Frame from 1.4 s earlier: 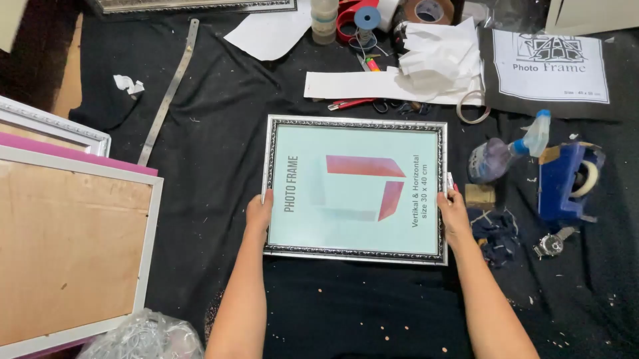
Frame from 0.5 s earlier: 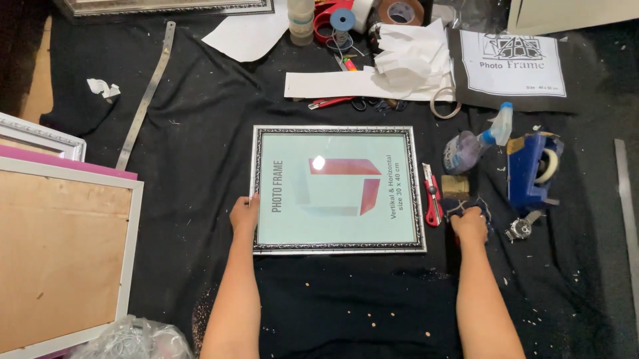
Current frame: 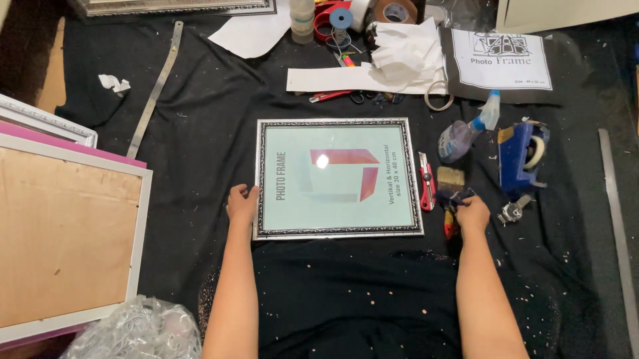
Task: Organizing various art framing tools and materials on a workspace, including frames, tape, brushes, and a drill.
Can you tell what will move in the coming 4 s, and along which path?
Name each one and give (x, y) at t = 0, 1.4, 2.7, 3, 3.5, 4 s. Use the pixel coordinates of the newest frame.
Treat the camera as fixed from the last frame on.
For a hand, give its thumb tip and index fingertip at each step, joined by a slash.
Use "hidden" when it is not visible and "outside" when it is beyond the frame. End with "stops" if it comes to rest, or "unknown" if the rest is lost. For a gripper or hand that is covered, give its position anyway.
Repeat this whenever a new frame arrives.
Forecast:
paintbrush with red-tipped handle: (450, 194) (385, 185) (262, 130) (358, 125) (294, 117) (339, 115)
dark blue cloth with white stripes: (455, 198) (487, 218) stops
right hand: (462, 206)/(465, 203) (380, 191)/(384, 193) (256, 124)/(261, 125) (356, 118)/(365, 121) (288, 115)/(291, 117) (335, 102)/(346, 107)

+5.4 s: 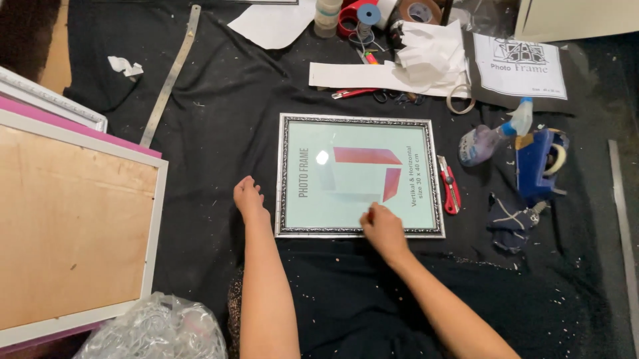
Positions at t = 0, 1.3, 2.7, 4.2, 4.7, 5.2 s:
paintbrush with red-tipped handle: (368, 213) (340, 126) (338, 218) (439, 247) stops
left hand: (251, 179)/(249, 177) (265, 175)/(265, 176) (293, 198)/(278, 199) (276, 174)/(270, 192) (258, 166)/(261, 176) (254, 163)/(259, 180)
right hand: (366, 215)/(370, 220) (347, 126)/(352, 134) (331, 222)/(334, 220) (434, 160)/(443, 166) (448, 156)/(436, 164) (480, 168)/(455, 170)

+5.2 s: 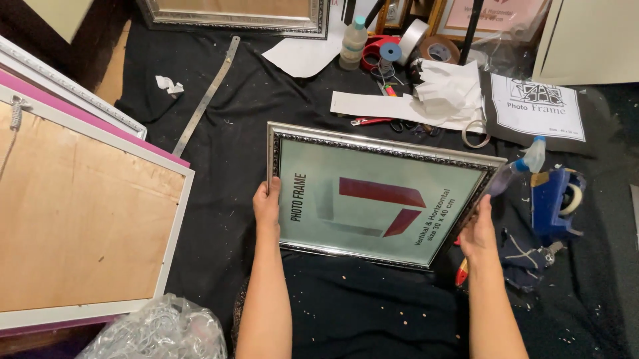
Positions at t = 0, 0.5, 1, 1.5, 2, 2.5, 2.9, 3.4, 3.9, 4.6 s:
silver photo frame with mint insert: (367, 201) (374, 208) (336, 183) (140, 186) (40, 222) (29, 222) (30, 223) (22, 224) (13, 239) (13, 239)
clear plastic bag of white cords: (158, 331) (158, 331) (158, 331) (158, 331) (158, 331) (158, 331) (158, 331) (158, 331) (158, 331) (175, 333)
left hand: (276, 175)/(279, 191) (291, 204)/(278, 210) (240, 205)/(225, 214) outside outside outside outside outside (181, 324)/(156, 310) outside
right hand: (491, 193)/(466, 194) (498, 203)/(472, 200) (459, 183)/(436, 174) (262, 175)/(246, 187) (178, 212)/(183, 209) (151, 262)/(158, 229) (151, 273)/(161, 240) (166, 291)/(162, 287) (383, 240)/(385, 235) outside

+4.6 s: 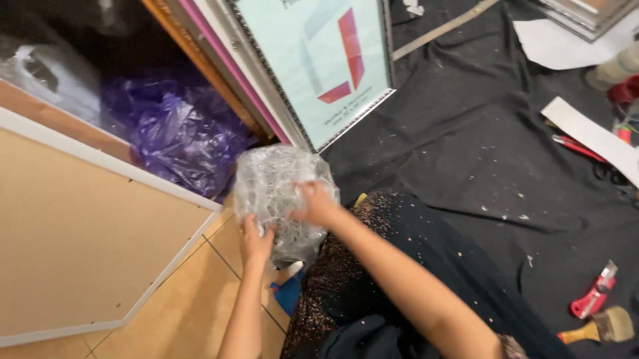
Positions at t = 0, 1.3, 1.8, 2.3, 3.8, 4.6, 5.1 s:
clear plastic bag of white cords: (285, 199) (273, 205) (276, 202) (290, 213) (497, 175) (519, 217) (512, 216)
left hand: (274, 225)/(254, 213) (235, 238)/(234, 230) (202, 250)/(200, 248) (272, 163)/(279, 155) (622, 138)/(616, 129) (558, 217)/(547, 209) (529, 202)/(523, 196)
right hand: (290, 214)/(292, 179) (315, 179)/(315, 166) (341, 163)/(330, 143) (318, 149)/(310, 145) (603, 152)/(592, 138) (575, 209)/(559, 204) (551, 201)/(556, 191)

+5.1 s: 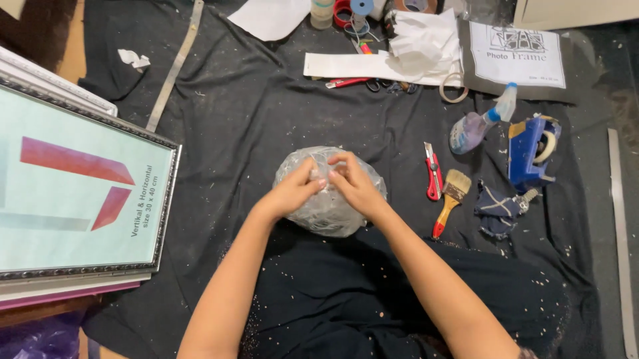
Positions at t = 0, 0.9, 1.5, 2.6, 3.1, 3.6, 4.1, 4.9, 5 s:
paintbrush with red-tipped handle: (451, 200) (451, 200) (451, 200) (451, 200) (451, 200) (451, 200) (449, 205) (429, 170) (426, 169)
clear plastic bag of white cords: (329, 192) (329, 183) (329, 187) (149, 262) outside outside outside hidden hidden
left hand: (320, 185)/(315, 182) (332, 124)/(325, 126) (311, 136)/(307, 140) (93, 293)/(119, 278) outside (189, 286)/(161, 295) (180, 274)/(166, 282) (354, 192)/(342, 176) (351, 195)/(339, 176)
right hand: (332, 174)/(330, 162) (341, 162)/(332, 157) (348, 210)/(340, 208) (224, 198)/(224, 188) (227, 255)/(224, 247) (341, 211)/(350, 203) (454, 183)/(460, 183) (422, 190)/(442, 179) (421, 189)/(440, 178)

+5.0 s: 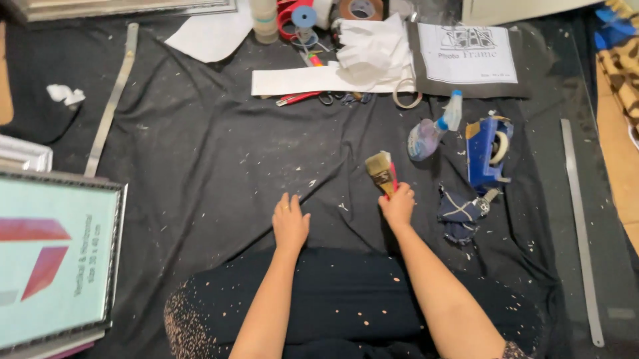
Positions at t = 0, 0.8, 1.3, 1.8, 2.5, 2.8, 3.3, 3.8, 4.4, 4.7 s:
paintbrush with red-tipped handle: (383, 178) (356, 169) (336, 154) (330, 171) stops
red utility knife: (393, 177) (342, 193) (345, 160) (340, 160) stops
bunch of white paper scraps: (373, 50) (373, 50) (373, 50) (370, 49) (401, 47) (389, 134) (361, 146) stops
small clear container of metal hardware: hidden hidden hidden hidden (347, 58) (347, 58) (345, 60) (350, 69) (302, 135) (301, 141)
left hand: (308, 215)/(294, 197) (320, 210)/(307, 188) (304, 179)/(290, 170) (299, 179)/(281, 167) stops
right hand: (381, 198)/(398, 185) (353, 187)/(361, 182) (340, 187)/(348, 166) (369, 92)/(375, 54) (399, 77)/(402, 66) (390, 147)/(394, 139) (354, 74)/(360, 56) (345, 79)/(357, 79) (302, 155)/(313, 141) (360, 103)/(363, 81)

